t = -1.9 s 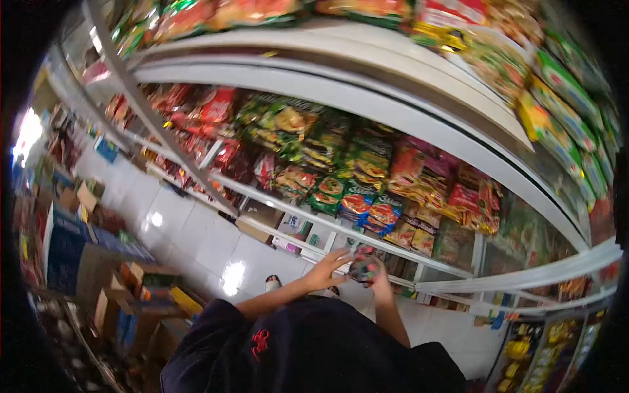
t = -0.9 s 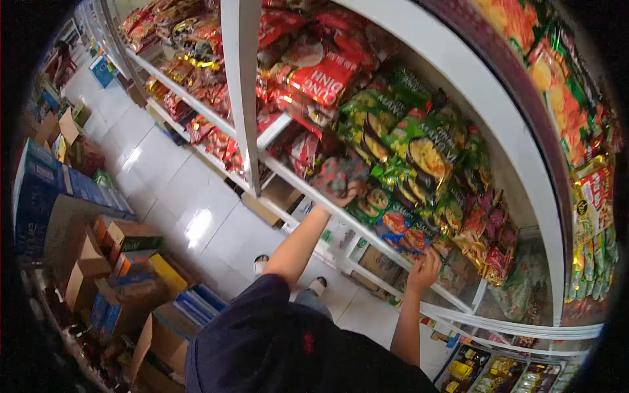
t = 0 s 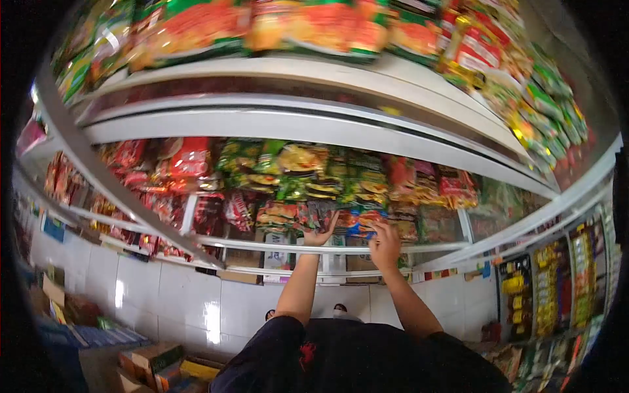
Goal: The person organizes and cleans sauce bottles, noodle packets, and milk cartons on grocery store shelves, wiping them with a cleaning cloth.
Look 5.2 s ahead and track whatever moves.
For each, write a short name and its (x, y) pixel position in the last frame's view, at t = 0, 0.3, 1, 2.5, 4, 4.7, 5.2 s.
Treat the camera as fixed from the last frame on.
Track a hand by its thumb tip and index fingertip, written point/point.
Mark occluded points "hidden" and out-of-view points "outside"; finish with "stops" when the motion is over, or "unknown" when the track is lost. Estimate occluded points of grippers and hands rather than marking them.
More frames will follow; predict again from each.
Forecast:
dark floral cleaning cloth: (316, 215) (381, 222) (320, 225) (157, 217) (73, 198) (88, 204) (95, 212)
left hand: (307, 214)/(322, 207) (368, 213)/(381, 209) (299, 222)/(312, 205) (159, 227)/(146, 203) (77, 201)/(77, 190) (82, 219)/(76, 203) (82, 218)/(76, 204)
right hand: (374, 236)/(374, 227) (402, 245)/(401, 243) (410, 249)/(411, 241) (170, 266)/(165, 256) (72, 219)/(68, 203) (90, 206)/(92, 196) (96, 219)/(101, 208)

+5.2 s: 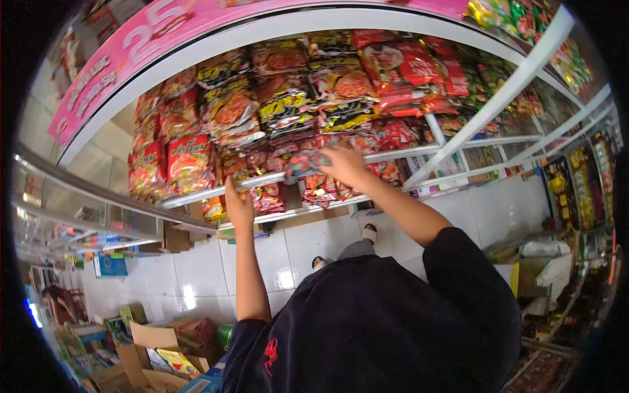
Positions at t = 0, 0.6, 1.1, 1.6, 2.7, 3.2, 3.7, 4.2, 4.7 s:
dark floral cleaning cloth: (309, 162) (377, 140) (396, 130) (403, 130) outside (58, 111) (177, 56) (271, 317) (224, 389)
left hand: (247, 193)/(229, 177) (245, 193)/(230, 178) (244, 192)/(229, 177) (244, 192)/(231, 177) outside (53, 126)/(41, 128) (205, 75)/(200, 54) (269, 326)/(266, 325) outside
right hand: (320, 168)/(322, 151) (364, 150)/(378, 138) (398, 135)/(410, 133) (412, 148)/(421, 138) outside outside (341, 129)/(352, 98) (279, 304)/(252, 308) (238, 377)/outside

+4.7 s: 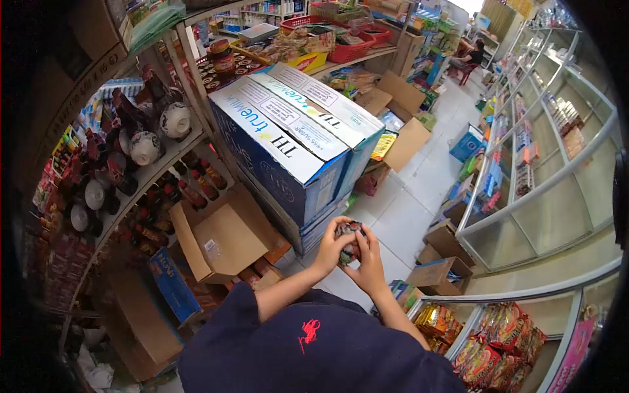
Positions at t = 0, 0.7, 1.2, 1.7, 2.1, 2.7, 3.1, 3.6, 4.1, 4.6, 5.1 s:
dark floral cleaning cloth: (349, 243) (362, 151) (374, 142) (381, 155) (368, 109) (297, 77) (274, 64) (344, 100) (354, 109) (337, 103) (342, 121)
left hand: (352, 235)/(350, 220) (349, 146)/(344, 131) (354, 146)/(345, 134) (365, 119)/(348, 127) (348, 116)/(348, 121) (363, 117)/(355, 125) (361, 118)/(356, 124) (361, 119)/(353, 126) (352, 115)/(330, 97) (345, 117)/(337, 99) (359, 139)/(358, 129)
right hand: (342, 263)/(356, 232) (365, 161)/(372, 146) (376, 151)/(382, 136) (384, 159)/(381, 146) (376, 118)/(368, 96) (298, 79)/(299, 69) (273, 69)/(279, 58) (350, 104)/(347, 90) (362, 90)/(343, 92) (354, 137)/(337, 96) (356, 142)/(345, 89)

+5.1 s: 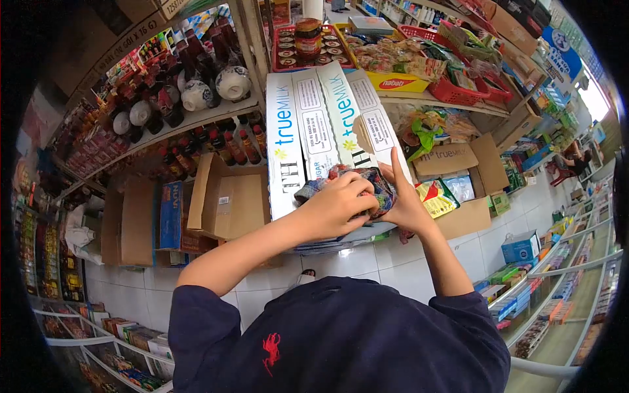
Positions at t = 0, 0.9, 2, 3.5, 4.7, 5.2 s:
dark floral cleaning cloth: (359, 189) (327, 65) (355, 159) (351, 170) (375, 201) (338, 178)
left hand: (366, 221)/(370, 209) (332, 73)/(333, 66) (360, 173)/(365, 168) (369, 188)/(368, 178) (375, 203)/(365, 169) (313, 187)/(300, 178)
right hand: (367, 218)/(395, 148) (368, 223)/(394, 148) (366, 223)/(397, 150) (391, 241)/(378, 201) (373, 210)/(369, 175) (347, 203)/(334, 173)

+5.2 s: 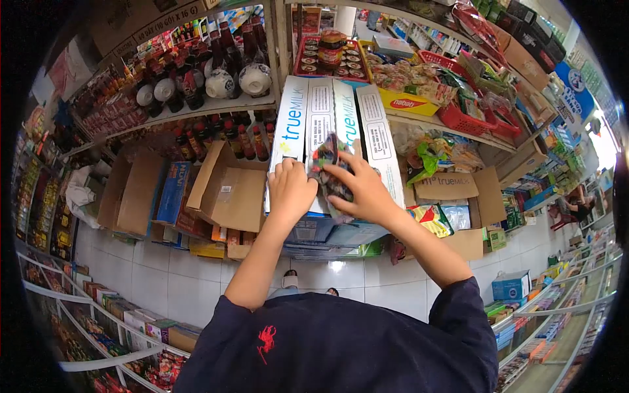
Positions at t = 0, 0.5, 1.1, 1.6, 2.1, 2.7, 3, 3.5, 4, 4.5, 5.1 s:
dark floral cleaning cloth: (331, 173) (323, 149) (323, 74) (322, 145) (305, 192) (247, 187) (272, 189) (288, 157) (300, 77) (298, 102) (280, 229)
left hand: (308, 180)/(298, 170) (308, 172)/(303, 176) (307, 170)/(302, 177) (309, 170)/(305, 176) (320, 232)/(283, 180) (247, 197)/(235, 171) (260, 203)/(270, 169) (292, 158)/(283, 146) (302, 76)/(297, 70) (296, 101)/(296, 92) (283, 239)/(278, 225)
right hand: (336, 198)/(328, 166) (329, 155)/(327, 139) (321, 77)/(325, 63) (325, 146)/(323, 131) (306, 185)/(306, 164) (284, 206)/(293, 163) (298, 206)/(304, 160) (292, 210)/(308, 151) (295, 208)/(305, 156) (291, 210)/(300, 155) (295, 195)/(303, 157)

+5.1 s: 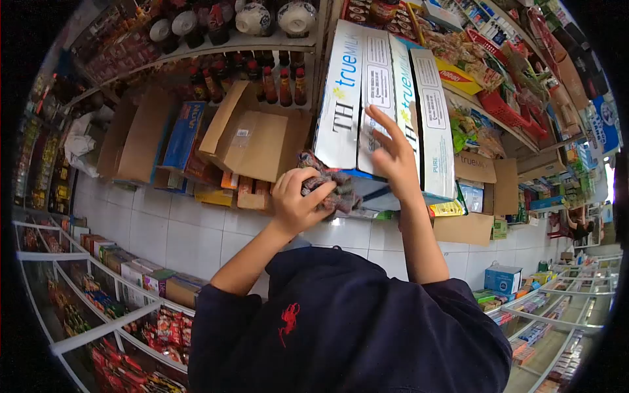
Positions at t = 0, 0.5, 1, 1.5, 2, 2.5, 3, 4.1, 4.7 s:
dark floral cleaning cloth: (330, 189) (348, 192) (280, 193) (306, 168) (311, 126) (324, 78) (330, 43) (329, 55) (324, 102)
left hand: (331, 201)/(330, 184) (355, 200)/(362, 193) (275, 190)/(267, 181) (307, 160)/(305, 154) (312, 120)/(311, 112) (319, 71)/(319, 68) (327, 41)/(328, 33) (325, 52)/(326, 46) (320, 95)/(322, 87)
right hand: (366, 153)/(373, 110) (398, 135)/(369, 133) (364, 154)/(361, 142) (348, 148)/(353, 131) (306, 138)/(312, 122) (309, 141)/(314, 130) (312, 143)/(315, 130) (317, 136)/(320, 130) (318, 137)/(320, 128)

